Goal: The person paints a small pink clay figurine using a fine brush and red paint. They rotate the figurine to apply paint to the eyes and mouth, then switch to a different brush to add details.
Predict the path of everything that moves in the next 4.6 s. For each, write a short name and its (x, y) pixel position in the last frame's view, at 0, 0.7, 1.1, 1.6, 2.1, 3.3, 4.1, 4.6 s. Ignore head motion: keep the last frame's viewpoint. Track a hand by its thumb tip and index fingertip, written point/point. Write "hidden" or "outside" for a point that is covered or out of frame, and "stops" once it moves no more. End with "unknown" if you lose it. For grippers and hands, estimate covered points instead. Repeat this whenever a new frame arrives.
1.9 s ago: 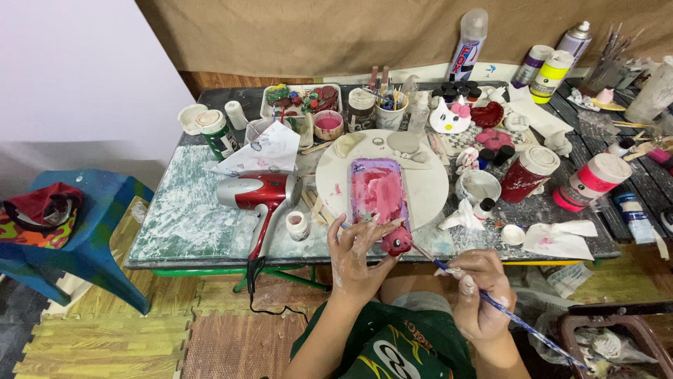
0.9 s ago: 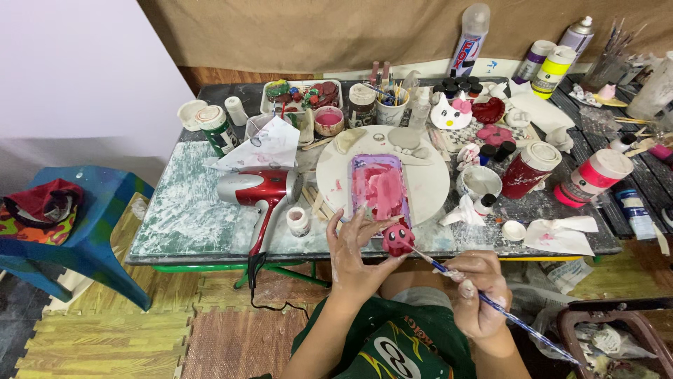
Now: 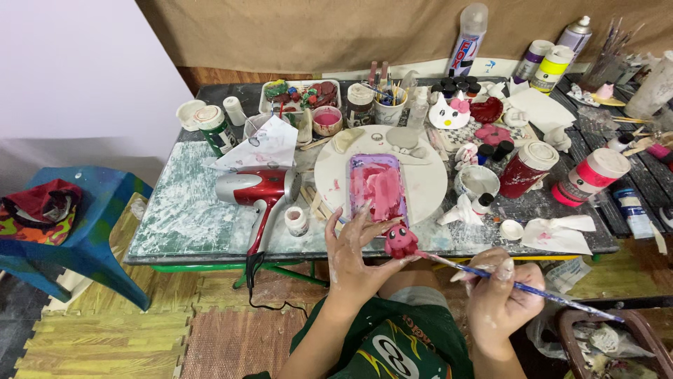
long blue paintbrush: (517, 285) (519, 281) (509, 303) (506, 299) (502, 297) (478, 312) (493, 302) (479, 317)
left hand: (412, 258)/(366, 207) (414, 262)/(378, 211) (412, 262)/(396, 220) (416, 259)/(390, 214) (410, 259)/(391, 218) (407, 256)/(391, 218) (408, 254)/(369, 209) (410, 253)/(367, 208)
right hand: (505, 267)/(504, 275) (498, 254)/(497, 269) (485, 275)/(487, 281) (480, 265)/(469, 280) (479, 265)/(483, 275) (447, 281)/(449, 283) (472, 271)/(470, 268) (452, 282)/(448, 278)

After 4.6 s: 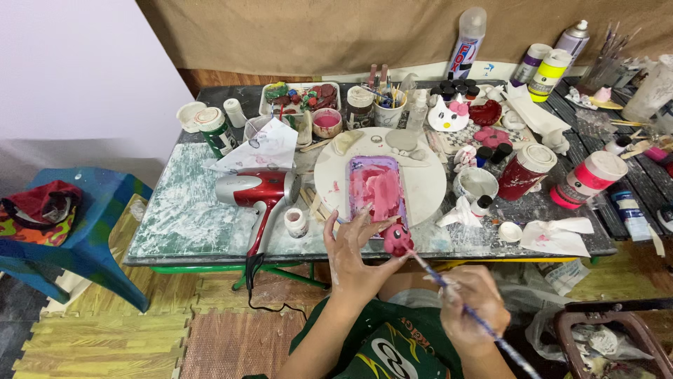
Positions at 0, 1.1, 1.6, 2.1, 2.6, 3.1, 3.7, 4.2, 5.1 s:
long blue paintbrush: (475, 318) (500, 314) (493, 316) (522, 314) (480, 319) (472, 323) (486, 318) (484, 319) (501, 315)
left hand: (408, 255)/(366, 210) (412, 259)/(364, 213) (412, 264)/(364, 215) (405, 262)/(363, 221) (404, 262)/(365, 219) (408, 262)/(363, 219) (408, 262)/(363, 219) (409, 263)/(364, 221) (401, 264)/(386, 231)
right hand: (449, 283)/(445, 280) (472, 280)/(456, 285) (466, 287)/(468, 282) (505, 289)/(513, 289) (467, 311)/(471, 310) (458, 312)/(469, 304) (473, 310)/(481, 302) (467, 310)/(478, 302) (488, 303)/(486, 300)

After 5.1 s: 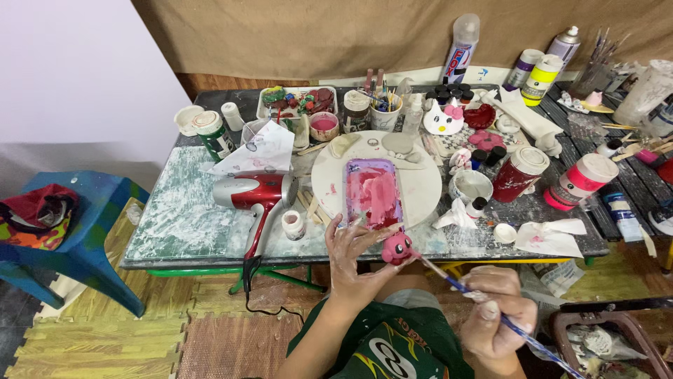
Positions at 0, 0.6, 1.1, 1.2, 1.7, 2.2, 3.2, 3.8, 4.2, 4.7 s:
small pink clay figurine: (397, 249) (402, 251) (399, 249) (398, 248) (397, 247) (392, 244) (387, 246) (388, 256) (384, 257) (385, 249)
long blue paintbrush: (497, 315) (537, 263) (511, 248) (515, 246) (501, 249) (500, 219) (509, 257) (512, 229) (497, 232) (508, 258)
left hand: (400, 265)/(385, 233) (402, 261)/(369, 232) (396, 264)/(388, 230) (399, 257)/(363, 223) (396, 266)/(376, 226) (391, 262)/(380, 226) (393, 256)/(341, 220) (397, 270)/(330, 222) (399, 273)/(325, 214) (400, 266)/(330, 206)
right hand: (485, 303)/(483, 301) (496, 249)/(500, 254) (460, 235)/(469, 242) (466, 228)/(476, 240) (442, 237)/(453, 244) (457, 211)/(465, 223) (465, 232)/(474, 241) (484, 214)/(488, 235) (471, 217)/(479, 234) (482, 234)/(485, 247)

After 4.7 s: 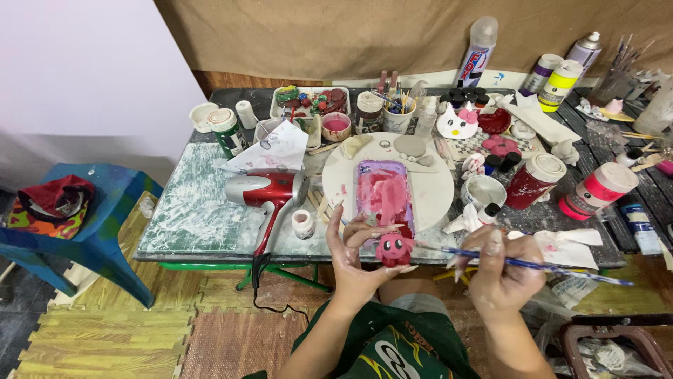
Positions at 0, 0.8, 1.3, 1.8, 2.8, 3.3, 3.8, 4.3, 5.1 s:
small pink clay figurine: (394, 249) (383, 247) (384, 248) (384, 248) (361, 210) (365, 187) (371, 169) (360, 165) (276, 179)
long blue paintbrush: (522, 263) (495, 271) (505, 286) (492, 305) (482, 217) (478, 208) (468, 200) (469, 194) (357, 147)
left hand: (409, 267)/(341, 205) (395, 263)/(333, 209) (395, 265)/(334, 212) (389, 263)/(334, 216) (370, 222)/(320, 181) (372, 202)/(325, 159) (380, 186)/(330, 142) (368, 182)/(321, 140) (291, 189)/(239, 173)
right hand: (494, 237)/(497, 251) (481, 253)/(483, 263) (494, 269)/(495, 270) (471, 292)/(471, 292) (492, 224)/(490, 223) (494, 220)/(493, 221) (486, 208)/(490, 212) (490, 203)/(488, 203) (362, 147)/(364, 143)

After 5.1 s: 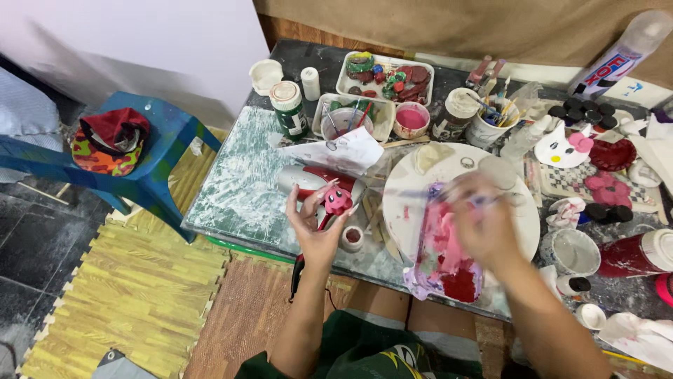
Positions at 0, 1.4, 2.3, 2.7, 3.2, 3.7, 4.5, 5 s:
small pink clay figurine: (336, 200) (352, 188) (411, 193) (405, 195) (409, 201) stops
long blue paintbrush: (447, 196) (441, 95) (466, 127) (467, 128) (466, 127) (478, 119) (648, 184) outside
crumpled paint-stained tissue: (549, 280) (549, 280) (549, 280) (549, 280) (549, 280) (549, 280) (549, 280) (564, 294)
left hand: (350, 211)/(296, 186) (362, 201)/(318, 167) (411, 210)/(412, 161) (407, 212)/(410, 158) (397, 202)/(396, 167) (346, 180)/(321, 149) (489, 247)/(493, 226) (526, 307)/(538, 280)
right hand: (454, 198)/(458, 194) (435, 94)/(445, 92) (453, 123)/(457, 123) (454, 127)/(457, 124) (452, 125)/(458, 124) (483, 114)/(485, 117) outside outside

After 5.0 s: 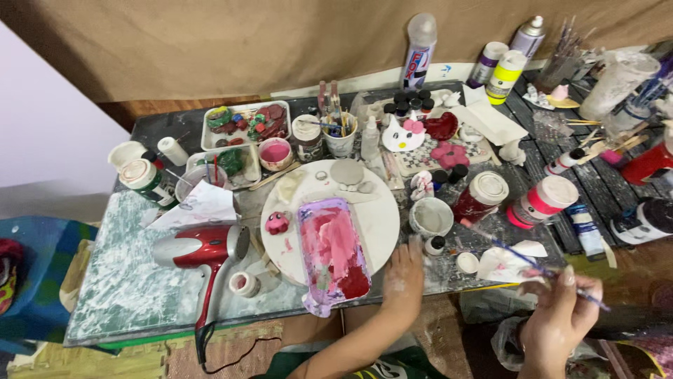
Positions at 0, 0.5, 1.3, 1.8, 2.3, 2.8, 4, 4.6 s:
long blue paintbrush: (534, 264) (525, 271) (458, 251) (441, 261) (447, 234) (432, 260) (445, 254) (434, 277)
crumpled paint-stained tissue: (415, 254) (430, 256) (405, 213) (390, 207) (390, 213) (366, 213) (393, 211) (393, 223)
left hand: (410, 270)/(411, 243) (425, 268)/(416, 257) (384, 222)/(388, 216) (375, 216)/(374, 214) (374, 218)/(369, 217) (372, 217)/(362, 199) (367, 215)/(383, 208) (387, 225)/(382, 207)
right hand: (569, 276)/(562, 287) (562, 288)/(552, 291) (483, 260)/(480, 258) (455, 275)/(456, 270) (486, 241)/(477, 248) (452, 270)/(455, 270) (465, 270)/(474, 269) (437, 296)/(452, 295)

